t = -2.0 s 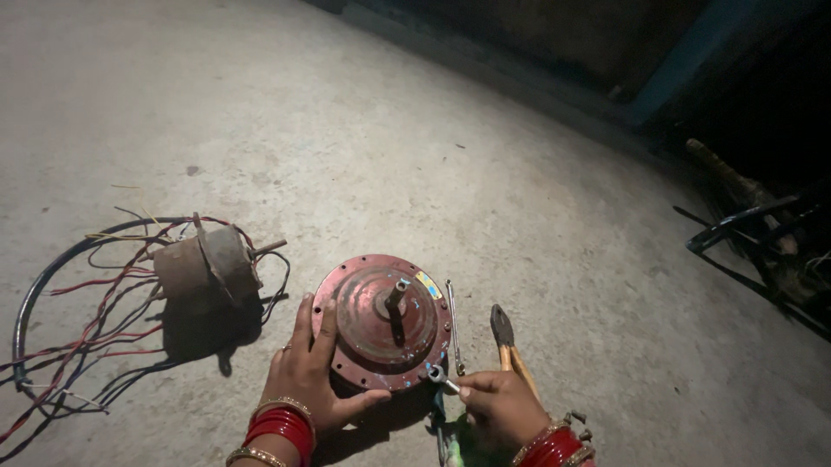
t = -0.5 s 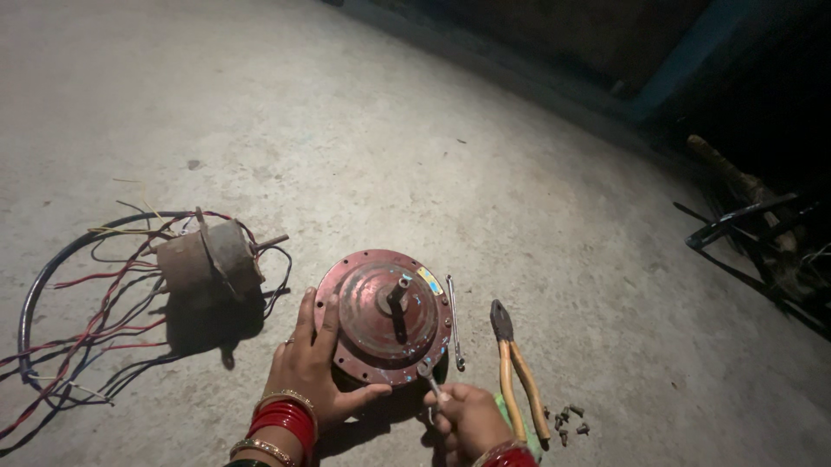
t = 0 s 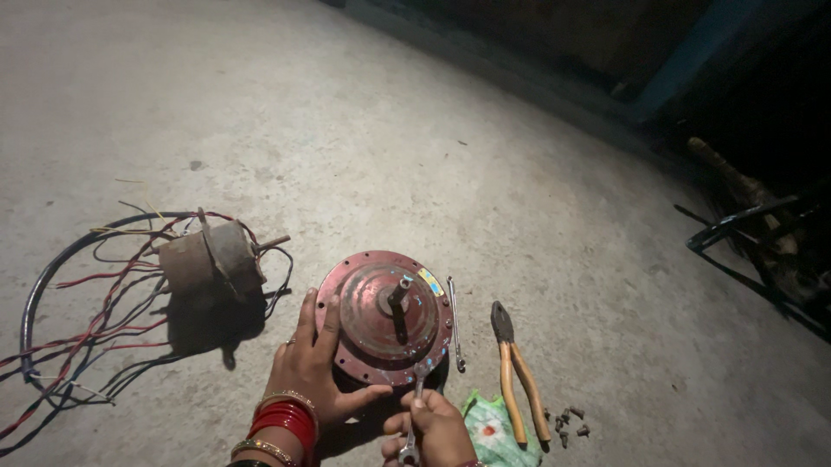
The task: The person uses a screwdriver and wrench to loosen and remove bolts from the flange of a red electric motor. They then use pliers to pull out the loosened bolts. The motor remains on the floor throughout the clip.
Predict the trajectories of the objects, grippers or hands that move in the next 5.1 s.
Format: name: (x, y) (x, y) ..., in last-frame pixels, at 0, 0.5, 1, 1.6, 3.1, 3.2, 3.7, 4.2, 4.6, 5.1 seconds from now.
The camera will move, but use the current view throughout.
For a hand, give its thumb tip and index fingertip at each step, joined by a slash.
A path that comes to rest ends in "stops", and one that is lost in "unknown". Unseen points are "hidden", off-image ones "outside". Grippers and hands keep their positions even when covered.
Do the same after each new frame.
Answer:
small steel open-ended wrench: (415, 407) (455, 387) (448, 388) (437, 398) (438, 366) stops
right hand: (419, 401)/(407, 402) (461, 395)/(447, 394) (458, 391)/(444, 398) (442, 403)/(436, 417) (423, 369)/(433, 352) (421, 369)/(427, 360) (422, 372)/(428, 361) (415, 367)/(430, 378) (419, 370)/(423, 359) (422, 369)/(429, 361)

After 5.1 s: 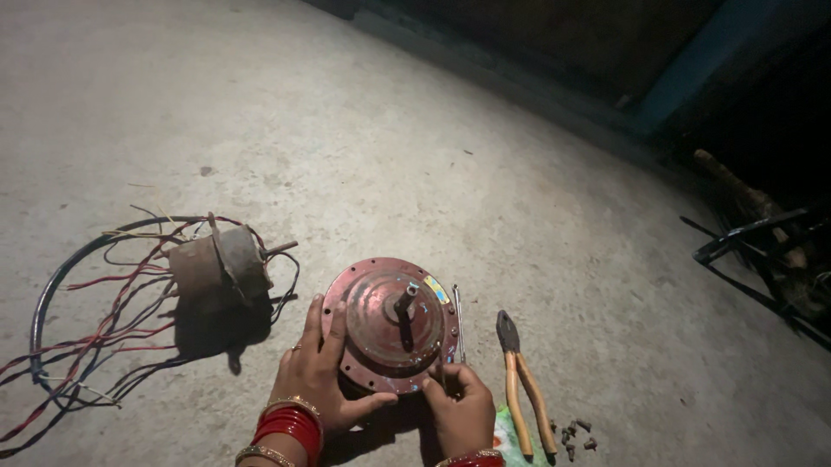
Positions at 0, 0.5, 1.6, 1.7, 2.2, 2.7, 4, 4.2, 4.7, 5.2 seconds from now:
small steel open-ended wrench: (440, 374) (438, 371) (437, 372) (437, 370) (437, 372) (441, 371) (472, 377) stops
yellow-handled pliers: (514, 363) (514, 363) (514, 363) (514, 363) (514, 363) (514, 363) (518, 367) (515, 368) (493, 411) (481, 416)
right hand: (427, 379)/(435, 371) (423, 379)/(436, 376) (429, 382)/(436, 380) (427, 380)/(436, 382) (420, 378)/(432, 378) (437, 387)/(443, 371) (512, 393)/(536, 377) (522, 391)/(532, 378) (495, 431)/(489, 415) (485, 435)/(481, 416)

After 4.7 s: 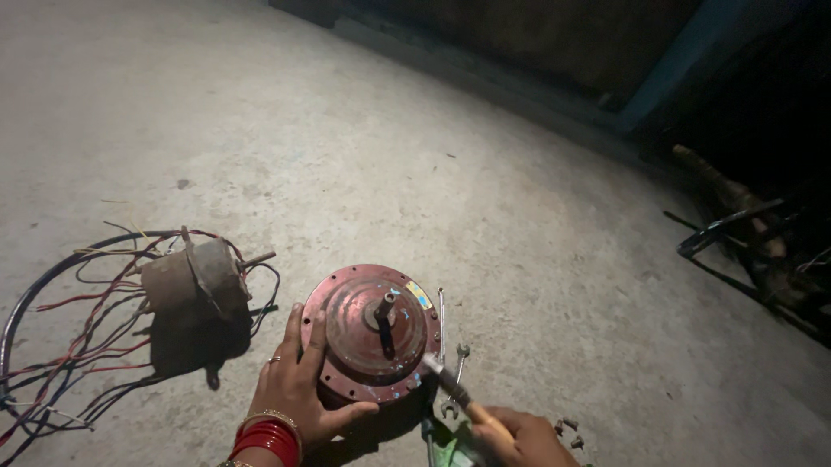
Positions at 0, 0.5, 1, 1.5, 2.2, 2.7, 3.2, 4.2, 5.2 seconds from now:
yellow-handled pliers: (476, 413) (466, 418) (463, 414) (505, 357) (488, 363) stops
left hand: (370, 408)/(315, 306) (369, 407)/(314, 306) (370, 407)/(316, 305) (371, 410)/(315, 308) (367, 399)/(318, 313) (360, 385)/(307, 311) (363, 391)/(318, 305) stops
right hand: (480, 432)/(475, 416) (471, 437)/(467, 418) (464, 431)/(464, 413) (500, 383)/(519, 356) (444, 400)/(458, 379) (453, 402)/(465, 395) (506, 421)/(498, 400) (499, 391)/(499, 376) (423, 391)/(413, 366)

